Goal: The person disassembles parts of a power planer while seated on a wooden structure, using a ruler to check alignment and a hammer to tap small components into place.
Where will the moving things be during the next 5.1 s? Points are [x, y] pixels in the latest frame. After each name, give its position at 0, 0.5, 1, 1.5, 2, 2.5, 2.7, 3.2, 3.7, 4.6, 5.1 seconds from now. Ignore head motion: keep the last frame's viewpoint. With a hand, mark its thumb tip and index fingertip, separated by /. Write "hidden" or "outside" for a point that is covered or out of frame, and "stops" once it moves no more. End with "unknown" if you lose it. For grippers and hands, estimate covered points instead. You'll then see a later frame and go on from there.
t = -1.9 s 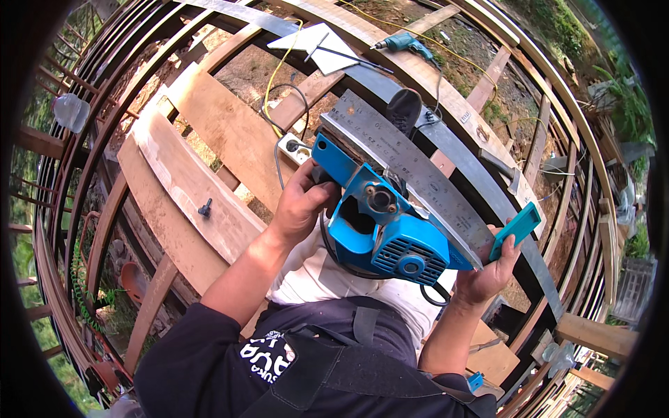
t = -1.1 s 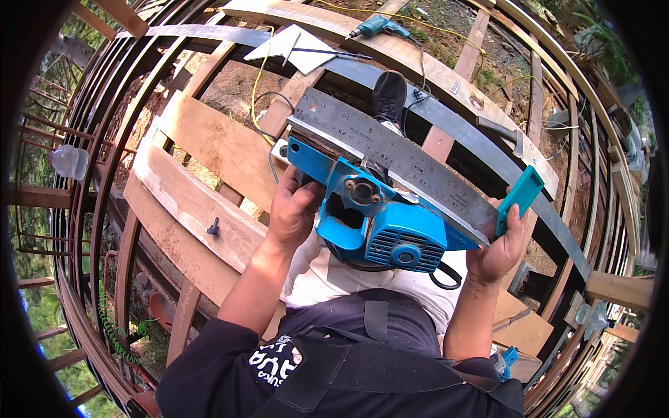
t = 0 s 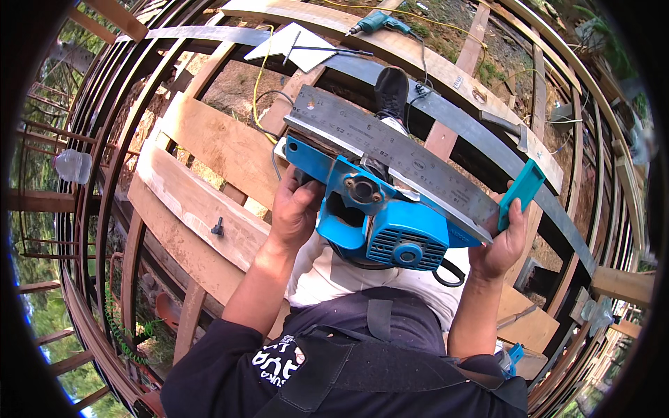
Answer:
right hand: [520, 202]/[513, 180] [520, 201]/[513, 180] [520, 199]/[513, 179] [519, 199]/[511, 178] [516, 199]/[509, 178] [516, 199]/[509, 179] [515, 199]/[508, 178] [514, 200]/[507, 179] [515, 199]/[507, 179] [513, 191]/[509, 174] [507, 183]/[501, 168]

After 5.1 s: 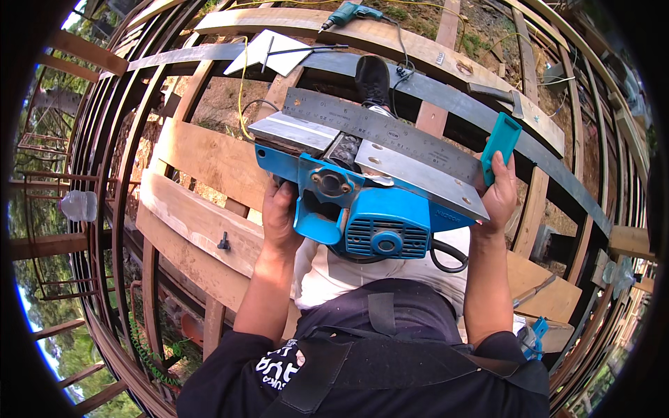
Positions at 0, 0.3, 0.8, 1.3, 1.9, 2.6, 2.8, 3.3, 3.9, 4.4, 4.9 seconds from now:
blue electric power planer: [358, 196] [357, 197] [353, 198] [354, 197] [356, 198] [373, 189] [372, 188] [374, 189] [372, 192] stops
steel try square ruler with teal handle: [396, 136] [395, 136] [392, 136] [392, 135] [392, 133] [410, 116] [409, 114] [406, 113] [410, 126] [406, 129] [405, 128]
left hand: [284, 186]/[300, 156] [283, 187]/[301, 156] [280, 186]/[300, 159] [282, 185]/[303, 160] [283, 187]/[303, 159] [298, 176]/[312, 173] [296, 175]/[313, 173] [297, 177]/[310, 170] [307, 178]/[314, 169] [303, 185]/[313, 177] [302, 183]/[311, 173]

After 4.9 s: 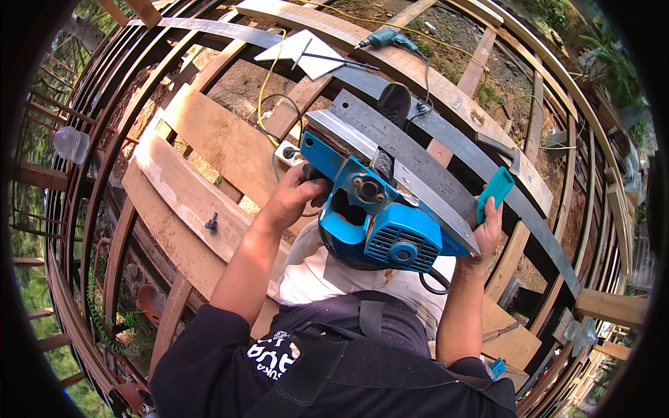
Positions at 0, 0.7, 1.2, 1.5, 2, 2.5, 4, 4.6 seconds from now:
blue electric power planer: [379, 207] [378, 209] [377, 210] [375, 208] [374, 208] [372, 206] [388, 212] [407, 208]
steel try square ruler with teal handle: [418, 159] [417, 159] [416, 160] [417, 160] [416, 160] [450, 156] [485, 296] [490, 271]
left hand: [323, 183]/[330, 177] [323, 183]/[329, 180] [320, 185]/[327, 178] [320, 186]/[327, 180] [319, 185]/[327, 177] [311, 179]/[324, 173] [327, 170]/[340, 151] [381, 192]/[369, 167]

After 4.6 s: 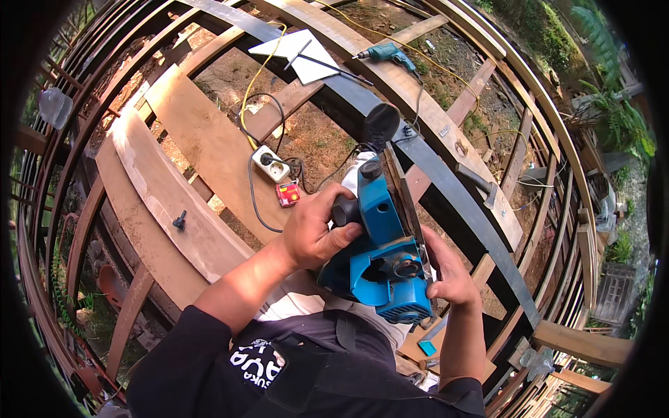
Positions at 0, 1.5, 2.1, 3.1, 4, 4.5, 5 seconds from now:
blue electric power planer: [382, 246] [360, 275] [348, 269] [353, 266] stops
left hand: [359, 232]/[349, 200] [346, 284]/[340, 216] [332, 267]/[322, 212] [338, 249]/[325, 221] [336, 224]/[328, 231] [334, 220]/[334, 224] [330, 234]/[329, 221]
right hand: [430, 295]/[415, 225] [376, 325]/[385, 263] [370, 320]/[382, 259] [373, 315]/[383, 256] stops

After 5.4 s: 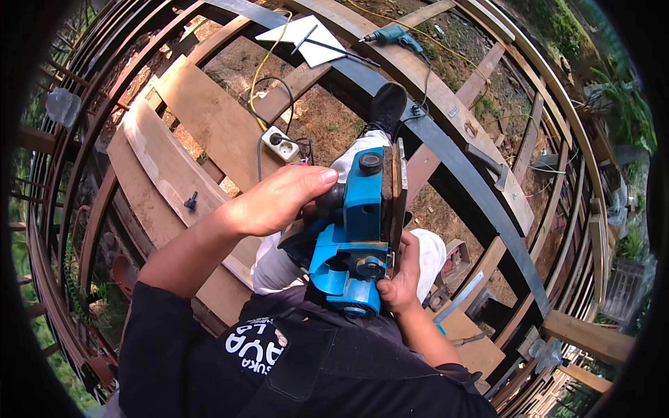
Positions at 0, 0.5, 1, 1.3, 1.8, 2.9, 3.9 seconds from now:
left hand: [331, 175]/[330, 198] [332, 193]/[332, 190] [334, 191]/[331, 195] [329, 177]/[339, 204] [337, 188]/[332, 201] [341, 202]/[331, 195] [335, 184]/[326, 214]

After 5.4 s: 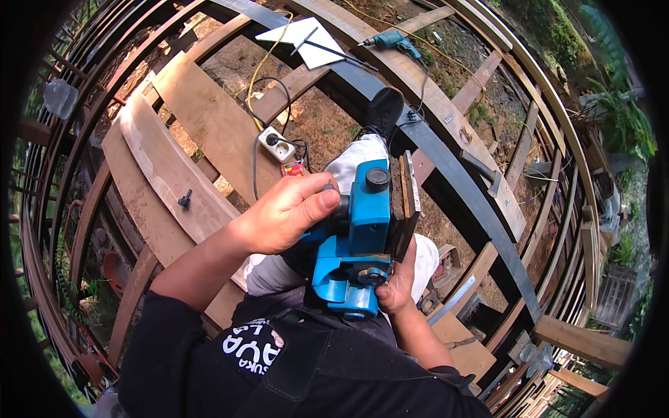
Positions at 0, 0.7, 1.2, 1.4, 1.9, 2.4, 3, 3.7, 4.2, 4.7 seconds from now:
left hand: [337, 206]/[332, 202] [343, 216]/[341, 189] [345, 249]/[343, 145] [361, 240]/[376, 149] [385, 237]/[389, 166] [365, 248]/[379, 155] [336, 236]/[330, 194] [338, 214]/[343, 179] [339, 242]/[340, 180] [335, 236]/[338, 179]

